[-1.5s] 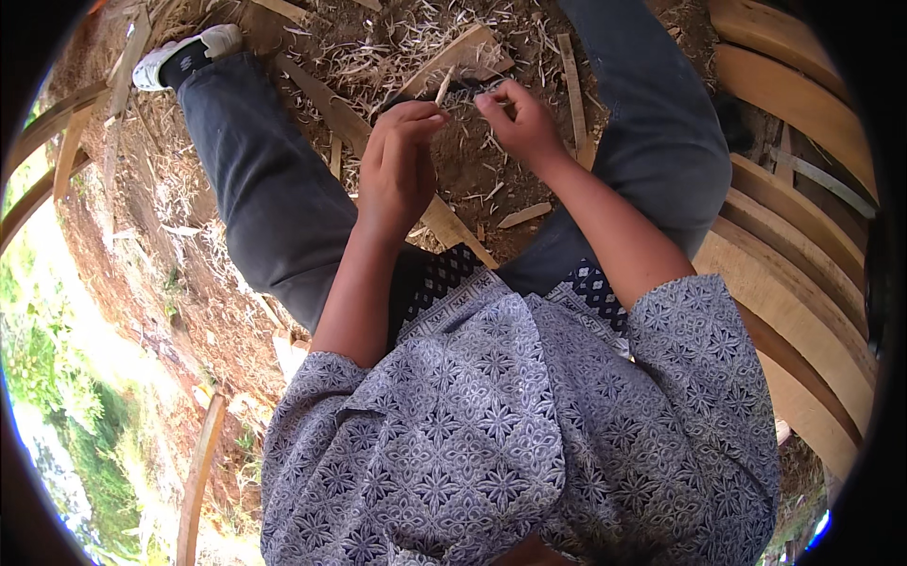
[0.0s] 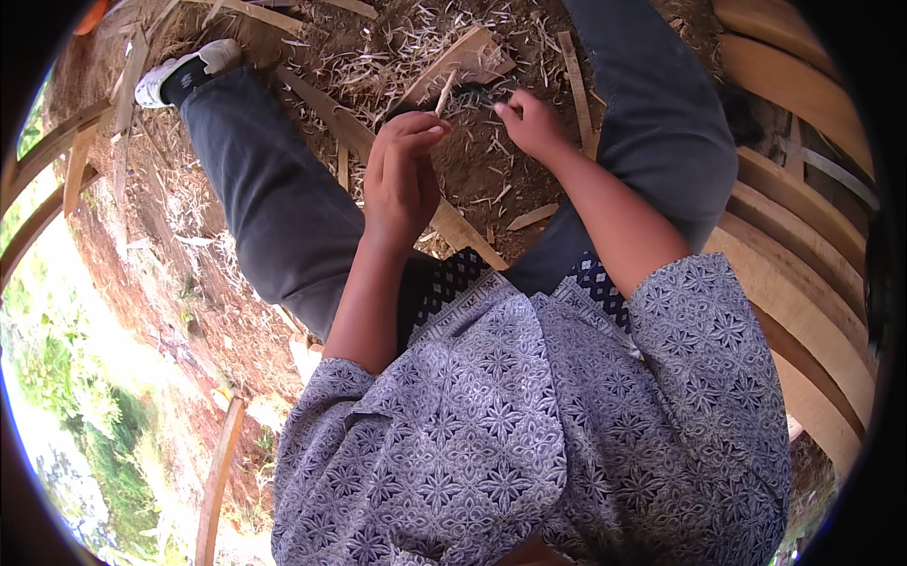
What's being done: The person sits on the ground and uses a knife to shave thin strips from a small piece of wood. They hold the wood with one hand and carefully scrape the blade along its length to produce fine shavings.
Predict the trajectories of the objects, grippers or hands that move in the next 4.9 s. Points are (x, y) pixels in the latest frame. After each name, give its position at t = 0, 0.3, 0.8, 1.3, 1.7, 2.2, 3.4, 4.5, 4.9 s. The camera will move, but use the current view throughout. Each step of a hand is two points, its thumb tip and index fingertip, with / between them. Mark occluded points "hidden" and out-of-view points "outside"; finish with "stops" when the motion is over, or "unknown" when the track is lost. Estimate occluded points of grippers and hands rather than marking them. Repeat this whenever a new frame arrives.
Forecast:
small knife with wooden handle: (496, 99) (461, 95) (460, 96) (475, 91) (479, 88) (481, 85) (469, 91) (479, 86) (476, 88)
left hand: (423, 143)/(432, 132) (427, 143)/(438, 134) (424, 133)/(434, 135) (436, 149)/(449, 138) (441, 153)/(454, 137) (445, 156)/(454, 138) (454, 145)/(449, 141) (468, 164)/(473, 149) (467, 165)/(472, 150)
right hand: (488, 104)/(504, 110) (464, 101)/(475, 106) (466, 100)/(479, 106) (474, 97)/(487, 101) (481, 93)/(494, 98) (481, 89)/(494, 95) (472, 95)/(484, 101) (482, 91)/(496, 96) (480, 91)/(494, 97)

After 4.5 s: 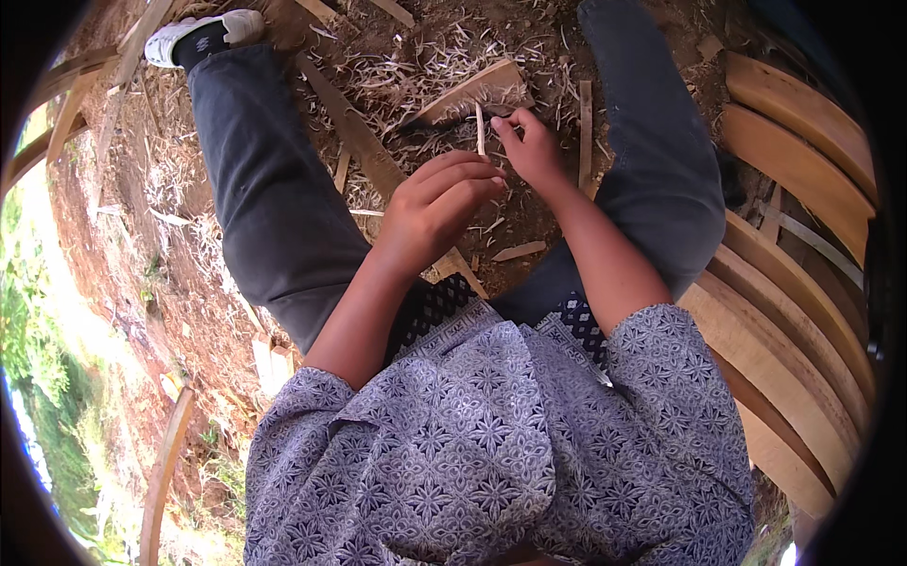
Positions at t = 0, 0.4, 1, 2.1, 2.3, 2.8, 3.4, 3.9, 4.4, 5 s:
small knife with wooden handle: (493, 116) (491, 117) (495, 118) (501, 127) (499, 119) (507, 146) (516, 152) (521, 166) (524, 132) (526, 146)
left hand: (485, 196)/(496, 184) (484, 197)/(495, 184) (485, 190)/(489, 182) (491, 203)/(501, 189) (493, 207)/(507, 195) (496, 222)/(518, 206) (497, 226)/(522, 211) (498, 221)/(518, 207) (499, 224)/(521, 209) (497, 230)/(522, 212)
right hand: (496, 121)/(507, 128) (495, 122)/(505, 130) (498, 123)/(508, 128) (500, 134)/(510, 139) (498, 128)/(507, 134) (509, 155)/(521, 158) (518, 160)/(526, 164) (519, 159)/(530, 168) (521, 140)/(532, 148) (521, 150)/(533, 160)

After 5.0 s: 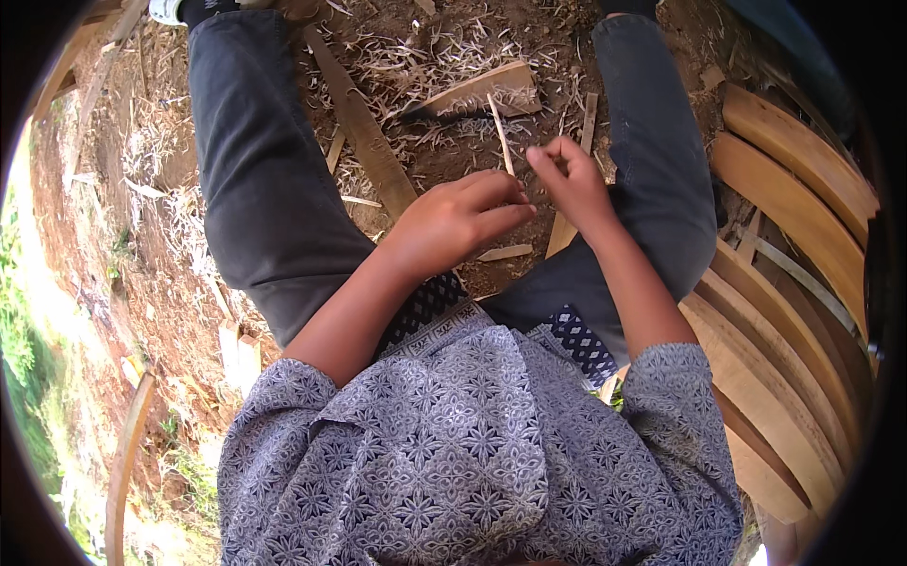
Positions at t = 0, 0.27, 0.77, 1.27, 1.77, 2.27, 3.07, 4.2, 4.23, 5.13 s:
small knife with wooden handle: (530, 149) (512, 135) (521, 156) (525, 131) (524, 117) (510, 116) (517, 144) (517, 112) (518, 119) (512, 118)
right hand: (526, 152)/(534, 164) (515, 141)/(525, 151) (524, 153)/(534, 164) (527, 137)/(535, 149) (523, 127)/(532, 138) (510, 122)/(522, 131) (519, 144)/(529, 152) (513, 119)/(527, 130) stops

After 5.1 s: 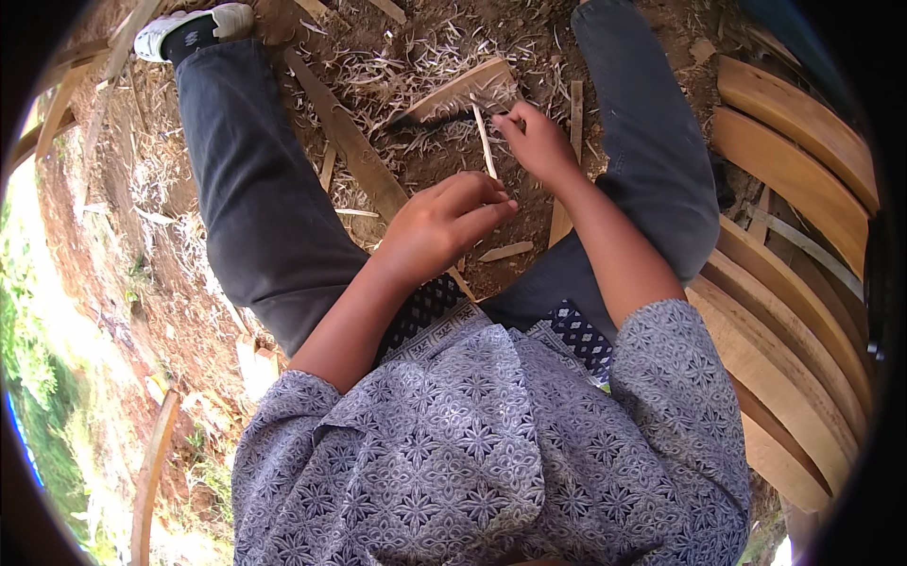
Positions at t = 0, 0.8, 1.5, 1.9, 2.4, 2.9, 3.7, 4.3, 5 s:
thin pale wooden stick: (486, 147) (487, 147) (481, 142) (478, 141) (478, 140) (476, 135) (476, 140) (477, 138) (472, 134)
left hand: (491, 224)/(509, 207) (491, 229)/(511, 214) (489, 222)/(505, 207) (487, 219)/(500, 206) (488, 220)/(498, 206) (485, 220)/(499, 203) (476, 216)/(499, 199) (487, 217)/(501, 203) (473, 203)/(481, 192)
right hand: (496, 124)/(512, 131) (487, 111)/(505, 117) (489, 117)/(508, 127) (495, 114)/(512, 127) (487, 103)/(505, 115) (490, 109)/(512, 121) (490, 106)/(508, 116) (493, 107)/(511, 119) (487, 128)/(503, 138)

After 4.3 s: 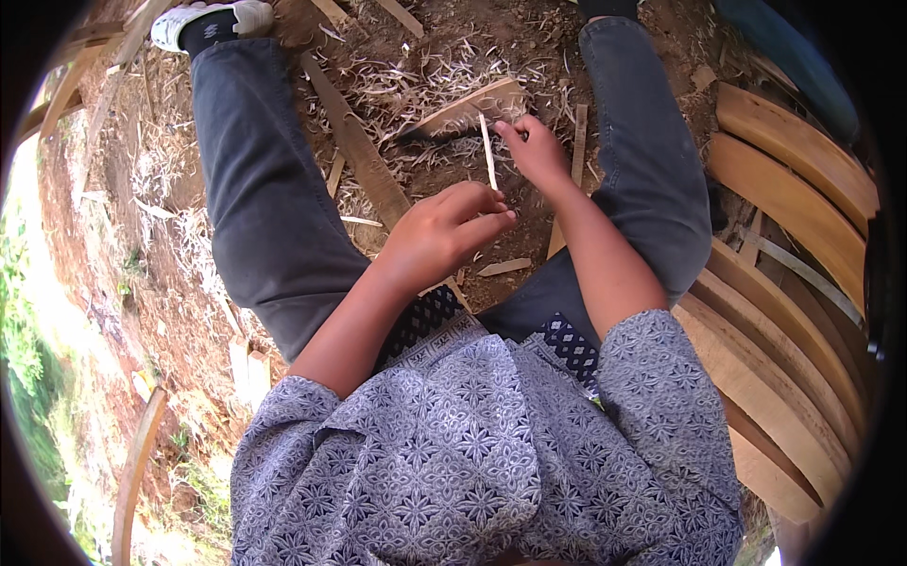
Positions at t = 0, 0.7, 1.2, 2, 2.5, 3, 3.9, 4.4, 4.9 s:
thin pale wooden stick: (489, 156) (484, 151) (491, 154) (441, 186) (504, 178) (495, 172) (483, 183) (494, 185) (492, 181)
small knife with wooden handle: (499, 123) (498, 141) (495, 117) (507, 141) (548, 201) (515, 165) (493, 155) (504, 136) (500, 156)
left hand: (493, 231)/(508, 219) (481, 217)/(490, 207) (485, 217)/(497, 208) (325, 153)/(331, 124) (434, 181)/(407, 138) (503, 235)/(500, 217) (463, 213)/(475, 208) (478, 230)/(503, 222) (488, 233)/(505, 219)
right hand: (500, 125)/(517, 138) (495, 146)/(508, 156) (492, 123)/(509, 134) (500, 149)/(500, 165) (518, 207)/(513, 218) (489, 179)/(491, 189) (498, 171)/(498, 156) (501, 139)/(507, 136) (497, 160)/(505, 159)

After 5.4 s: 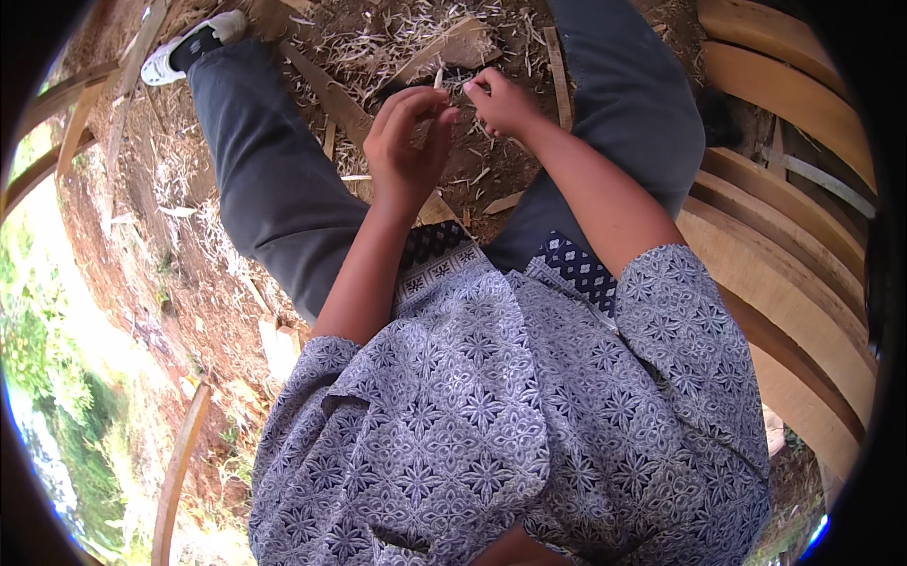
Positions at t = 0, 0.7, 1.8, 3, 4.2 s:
thin pale wooden stick: (438, 81) (454, 91) (453, 89) (446, 84) (455, 91)
left hand: (440, 108)/(444, 101) (479, 141)/(484, 128) (471, 139)/(480, 122) (464, 127)/(470, 119) (470, 139)/(483, 124)

